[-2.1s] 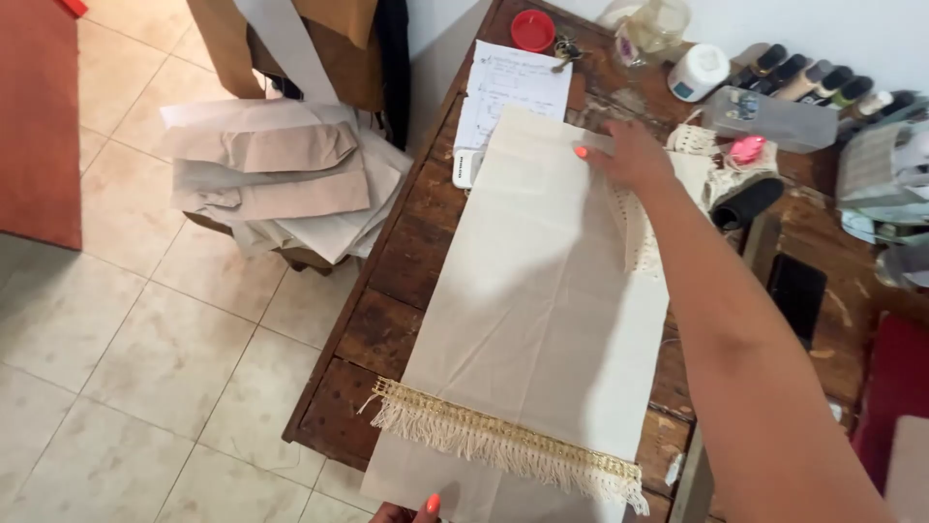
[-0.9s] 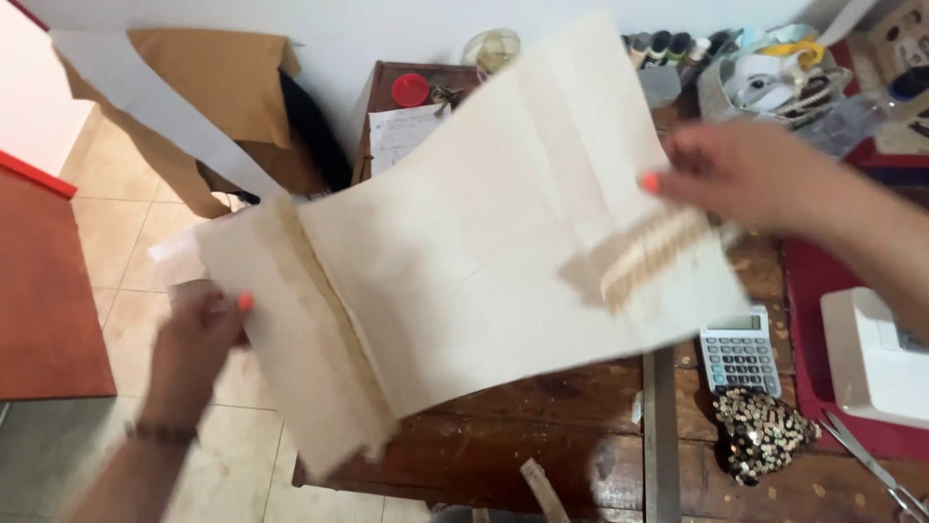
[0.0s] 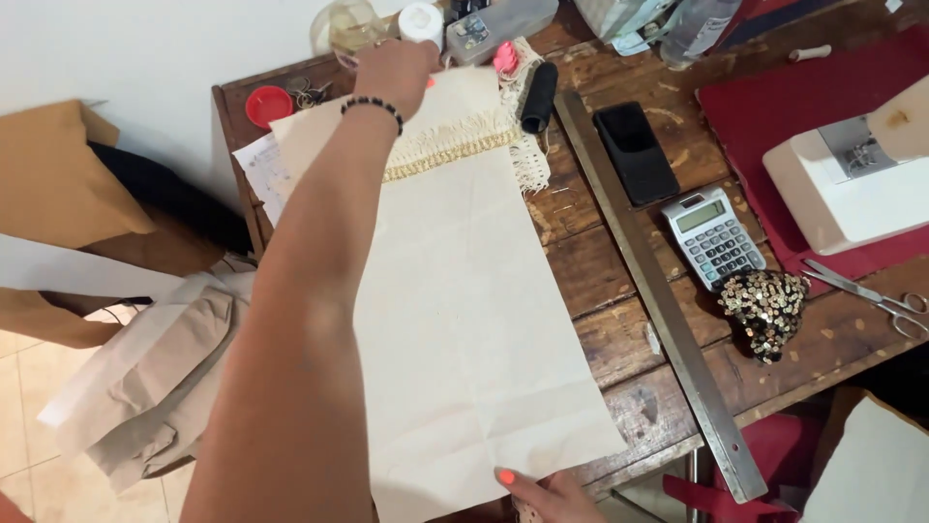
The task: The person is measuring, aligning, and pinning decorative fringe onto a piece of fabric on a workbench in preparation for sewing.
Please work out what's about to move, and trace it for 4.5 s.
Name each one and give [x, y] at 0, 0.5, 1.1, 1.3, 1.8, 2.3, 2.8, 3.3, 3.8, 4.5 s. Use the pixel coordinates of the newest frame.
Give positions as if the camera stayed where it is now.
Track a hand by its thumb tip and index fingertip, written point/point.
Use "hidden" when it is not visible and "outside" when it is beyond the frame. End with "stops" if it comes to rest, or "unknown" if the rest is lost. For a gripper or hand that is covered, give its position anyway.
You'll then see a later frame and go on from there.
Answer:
cream fabric panel with gold trim: [453, 298] [443, 294] [449, 270] stops
cream fringe strip: [617, 427] [607, 508] [550, 465] [570, 411] [520, 395] [495, 374] [467, 445] [537, 449] [509, 399] [513, 401]
left hand: [405, 70]/[423, 72] [484, 482]/[475, 415] [566, 477]/[544, 468] [505, 442]/[498, 440] [421, 454]/[418, 450] [462, 475]/[436, 379] [439, 412]/[447, 412] [424, 489]/[412, 485] [396, 426]/[393, 424] [396, 425]/[389, 426]
right hand: [499, 475]/[551, 504] outside/[648, 516] [597, 458]/[559, 434] [644, 408]/[616, 383] [627, 353]/[615, 341] [552, 365]/[521, 318] [554, 442]/[532, 431] [641, 396]/[631, 381] [608, 344]/[611, 333] [619, 349]/[620, 338]

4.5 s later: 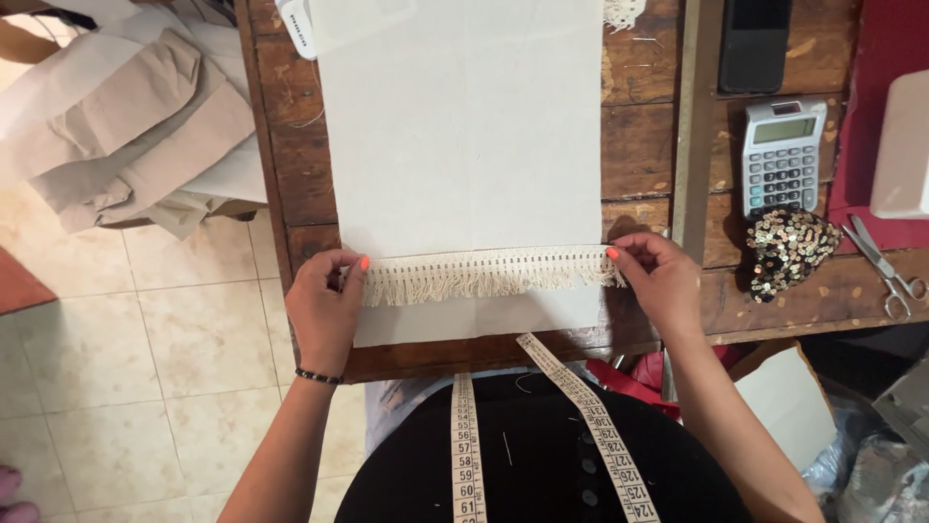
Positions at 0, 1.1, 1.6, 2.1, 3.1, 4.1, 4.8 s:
measuring tape: [466, 450] [466, 450] [481, 433] [500, 411] [535, 345] outside outside
right hand: [613, 254]/[619, 244] [615, 247]/[619, 237] [548, 325]/[524, 288] [471, 382]/[429, 337] [672, 237]/[634, 209] outside outside

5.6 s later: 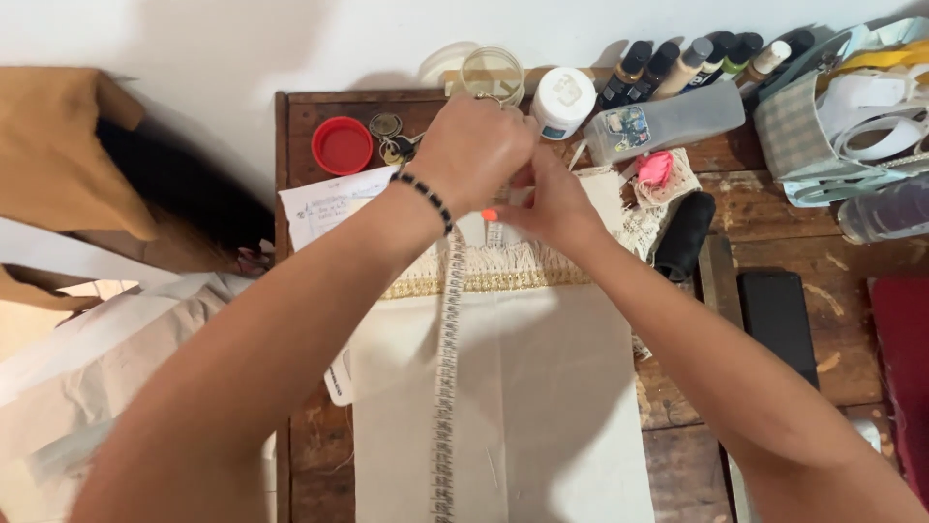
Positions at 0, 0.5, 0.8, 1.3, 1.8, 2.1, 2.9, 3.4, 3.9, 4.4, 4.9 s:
measuring tape: [451, 320] outside outside outside outside outside outside outside outside outside outside
left hand: [507, 136]/[508, 142] outside outside outside outside outside outside outside outside outside outside
right hand: [497, 207]/[512, 173] outside outside outside outside outside outside outside outside outside outside

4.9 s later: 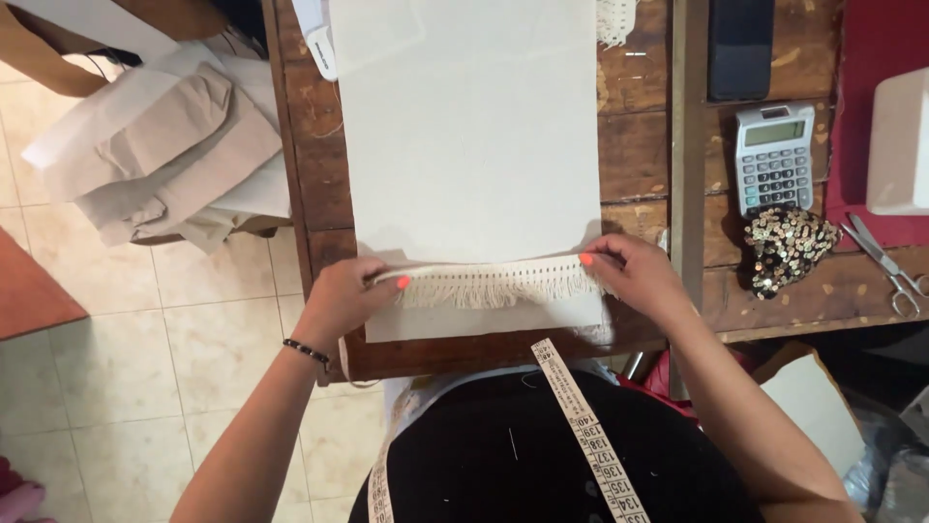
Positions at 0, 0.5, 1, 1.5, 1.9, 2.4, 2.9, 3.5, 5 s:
cream fringe strip: [491, 283] [492, 275] [511, 287] [485, 346] [482, 340] [490, 283] [489, 286] [491, 274] [502, 267]
measuring tape: [380, 458] [376, 469] [588, 461] [559, 434] [399, 395] [402, 409] [404, 421] [407, 418] [399, 423]
left hand: [400, 283]/[389, 282] [389, 276]/[376, 257] [555, 391]/[542, 324] [473, 386]/[484, 363] [367, 327]/[379, 331] [436, 302]/[402, 292] [381, 276]/[374, 271] [377, 271]/[373, 263] [379, 268]/[369, 268]
right hand: [586, 262]/[583, 253] [608, 259]/[604, 252] [558, 380]/[543, 352] [517, 370]/[511, 357] [590, 357]/[584, 353] [574, 277]/[568, 262] [585, 265]/[584, 251] [603, 267]/[605, 251] [616, 242]/[626, 227]

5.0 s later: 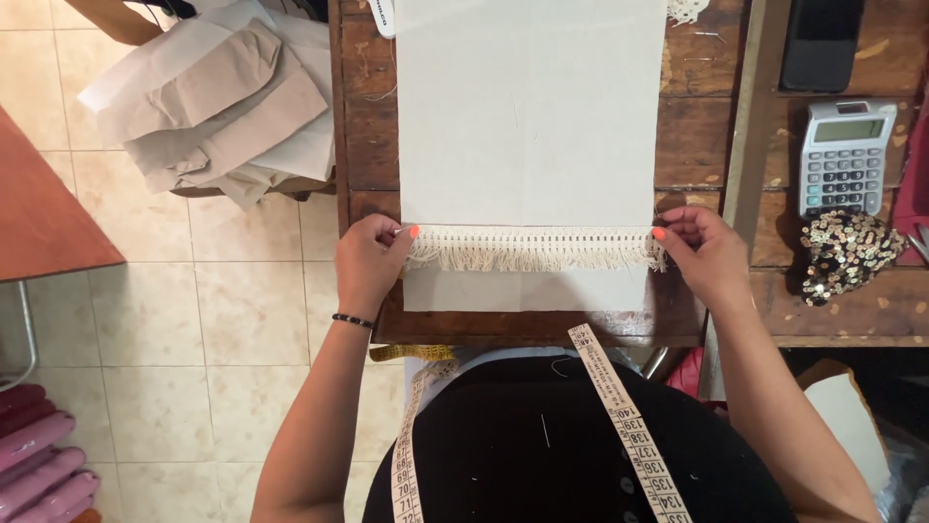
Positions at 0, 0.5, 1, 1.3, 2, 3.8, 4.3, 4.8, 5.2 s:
cream fringe strip: [534, 247] [531, 237] [530, 241] [526, 239] [526, 239] [517, 237] [525, 241] stops
measuring tape: [418, 389] [416, 392] [415, 405] [381, 446] [418, 342] [466, 326] stops
left hand: [412, 234]/[401, 234] [400, 227]/[396, 231] [402, 246]/[386, 242] [452, 325]/[443, 309] [446, 326]/[449, 341] unknown
right hand: [656, 231]/[668, 216] [661, 223]/[669, 214] [659, 228]/[672, 212] [493, 303]/[481, 290] [458, 307]/[450, 290] [629, 233]/[628, 215] [638, 231]/[647, 214] [639, 231]/[645, 222] [645, 227]/[650, 223]

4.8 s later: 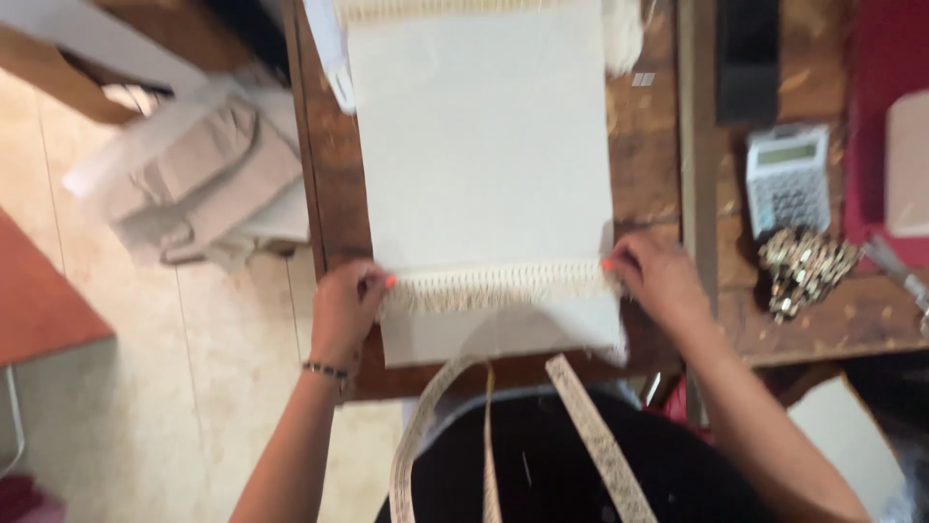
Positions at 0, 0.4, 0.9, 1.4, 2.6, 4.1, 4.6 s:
measuring tape: [433, 395] [433, 395] [433, 395] [433, 395] [433, 395] [411, 368] [413, 355]
left hand: [388, 279]/[385, 278] [388, 275]/[386, 268] [387, 268]/[380, 264] [384, 269]/[376, 267] [489, 329]/[456, 266] [409, 374]/[423, 381] [414, 365]/[425, 384]
right hand: [607, 262]/[612, 254] [612, 259]/[617, 254] [613, 252]/[622, 248] [611, 250]/[621, 248] [556, 324]/[561, 254] [450, 356]/[439, 348] [444, 365]/[419, 338]

